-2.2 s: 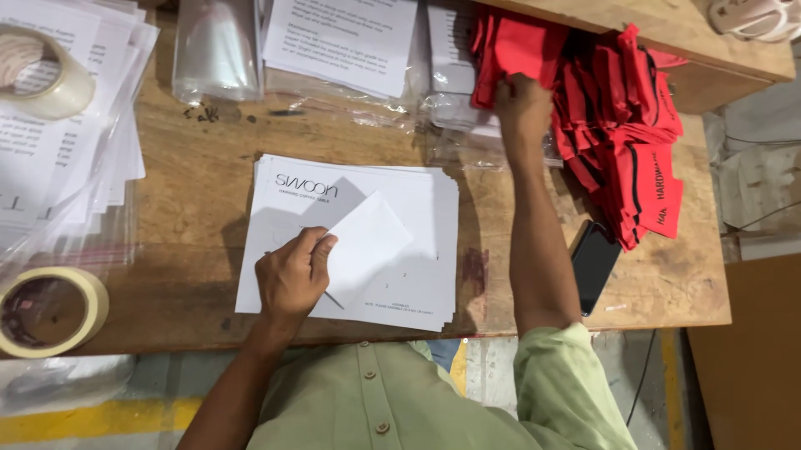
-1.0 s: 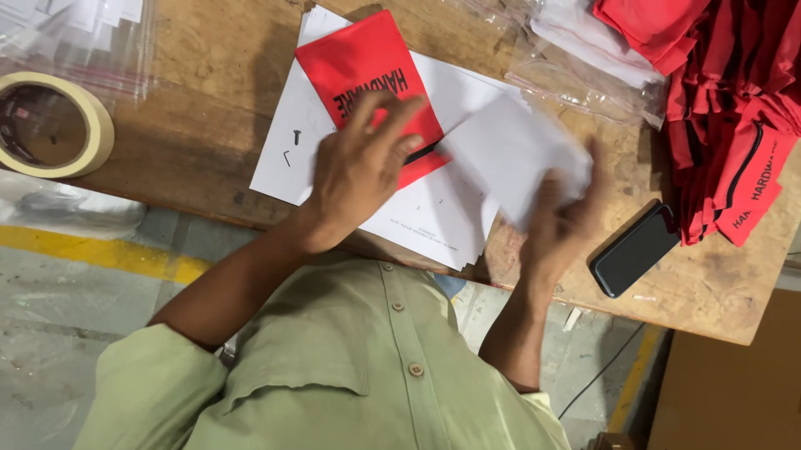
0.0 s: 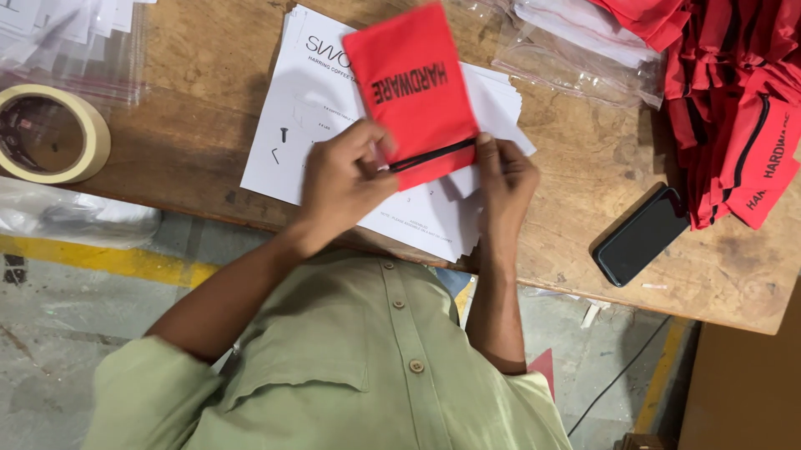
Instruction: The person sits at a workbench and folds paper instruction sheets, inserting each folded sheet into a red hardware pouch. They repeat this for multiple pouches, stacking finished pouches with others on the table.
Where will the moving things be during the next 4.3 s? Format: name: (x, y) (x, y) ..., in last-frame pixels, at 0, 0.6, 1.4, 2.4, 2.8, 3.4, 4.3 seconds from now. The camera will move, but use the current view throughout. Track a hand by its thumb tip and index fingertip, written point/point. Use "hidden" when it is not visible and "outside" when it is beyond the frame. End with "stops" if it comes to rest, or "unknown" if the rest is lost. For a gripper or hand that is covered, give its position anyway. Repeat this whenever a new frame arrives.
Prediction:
folded white instruction sheet: (497, 131) (507, 183) (456, 198) (464, 193) (441, 215) (444, 194) (434, 178)
red hardware pouch: (411, 94) (363, 131) (374, 124) (378, 131) (341, 149) (375, 113) (396, 95)
left hand: (391, 169)/(386, 143) (395, 177)/(395, 168) (401, 189)/(403, 176) (415, 192)/(410, 184) (436, 164)/(443, 152) (429, 170)/(440, 158) (404, 165)/(417, 136)
right hand: (483, 137)/(471, 141) (518, 216)/(527, 198) (475, 213)/(477, 195) (468, 212)/(478, 190) (438, 215)/(424, 212) (434, 210)/(421, 205) (445, 199)/(466, 162)

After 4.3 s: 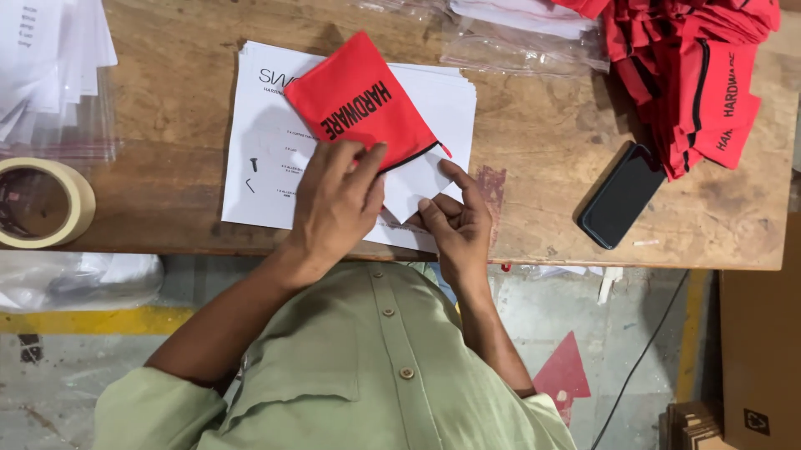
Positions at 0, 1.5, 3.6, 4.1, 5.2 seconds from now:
red hardware pouch: (359, 110) (496, 113) hidden hidden hidden
black smartphone: (621, 195) (621, 195) hidden (507, 143) (545, 164)
left hand: (377, 177)/(385, 147) (427, 229)/(457, 212) (404, 198)/(405, 187) (336, 186)/(343, 162) (352, 184)/(361, 166)
right hand: (426, 203)/(442, 163) (525, 201)/(555, 133) unknown

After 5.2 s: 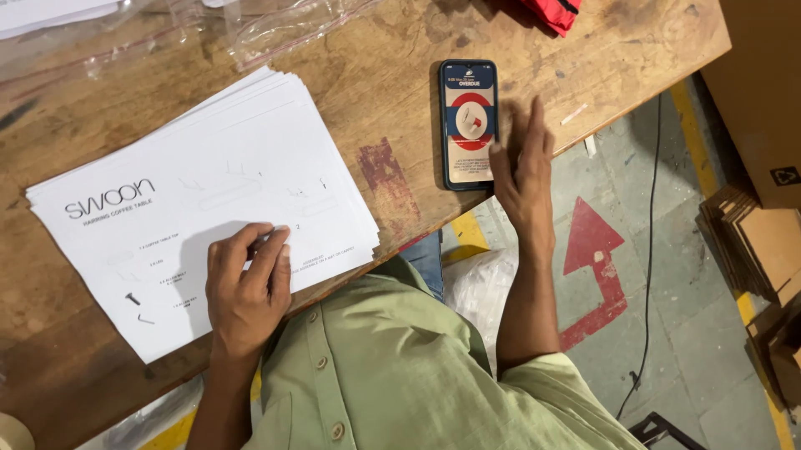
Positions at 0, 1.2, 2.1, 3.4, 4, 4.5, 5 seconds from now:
Swoon coffee table instruction sheet: (206, 206) (215, 188) (243, 193) (249, 214) (195, 194) (223, 177) (281, 198)
Swoon care text sheet: hidden hidden hidden outside (333, 130) (361, 189) hidden
left hand: (284, 250)/(283, 230) (309, 274)/(295, 241) (269, 256)/(263, 252) (268, 271)/(255, 255) (171, 268)/(149, 250) (300, 274)/(301, 270) (303, 306)/(324, 297)
right hand: (499, 145)/(534, 99) (358, 177)/(349, 154) (378, 334)/(373, 228) outside (443, 139)/(438, 114) (359, 161)/(336, 144) (357, 160)/(353, 144)

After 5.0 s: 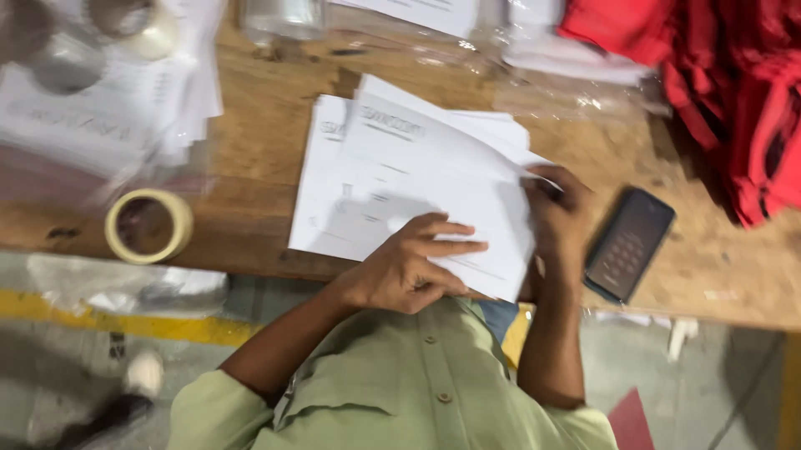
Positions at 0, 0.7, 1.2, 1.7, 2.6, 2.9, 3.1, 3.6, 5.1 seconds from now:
Swoon coffee table instruction sheet: (432, 188) (427, 227) (432, 226) (427, 223) (426, 191) (434, 160) (432, 160) (438, 162) (404, 191)
left hand: (438, 274)/(458, 276) (370, 170)/(378, 115) (371, 165)/(381, 123) (373, 152)/(379, 124) (350, 123)/(349, 96) (340, 110)/(338, 86) (339, 110)/(338, 86) (340, 110)/(344, 89) (363, 139)/(369, 109)
right hand: (526, 185)/(529, 171) (528, 192)/(522, 194) (529, 196)/(523, 197) (525, 192)/(544, 178) (525, 197)/(558, 166) (538, 204)/(558, 183) (536, 199)/(577, 175) (517, 195)/(521, 179) (400, 272)/(392, 229)

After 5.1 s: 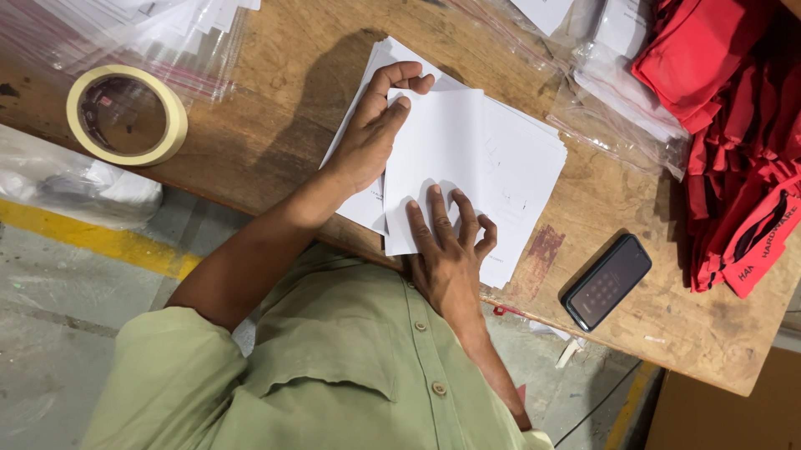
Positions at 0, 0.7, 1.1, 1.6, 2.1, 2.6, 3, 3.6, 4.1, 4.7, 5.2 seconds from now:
Swoon coffee table instruction sheet: (436, 169) (430, 172) (427, 172) (429, 166) (452, 187) (513, 122) (487, 148) (480, 141) (477, 142) (481, 137) (474, 142)
left hand: (407, 102)/(422, 72) (400, 95)/(413, 55) (391, 99)/(404, 62) (382, 109)/(396, 66) (422, 107)/(424, 60) (489, 229)/(506, 194) (462, 223)/(476, 208) (463, 221)/(472, 210) (459, 219)/(465, 208) (489, 200)/(497, 178) (483, 200)/(530, 169)
right hand: (407, 250)/(412, 205) (427, 152)/(455, 101) (433, 138)/(473, 98) (455, 231)/(483, 191) (490, 205)/(509, 178) (543, 153)/(555, 143) (533, 191)/(506, 150) (501, 195)/(483, 161) (504, 195)/(480, 163) (534, 186)/(589, 131) (564, 185)/(566, 157)

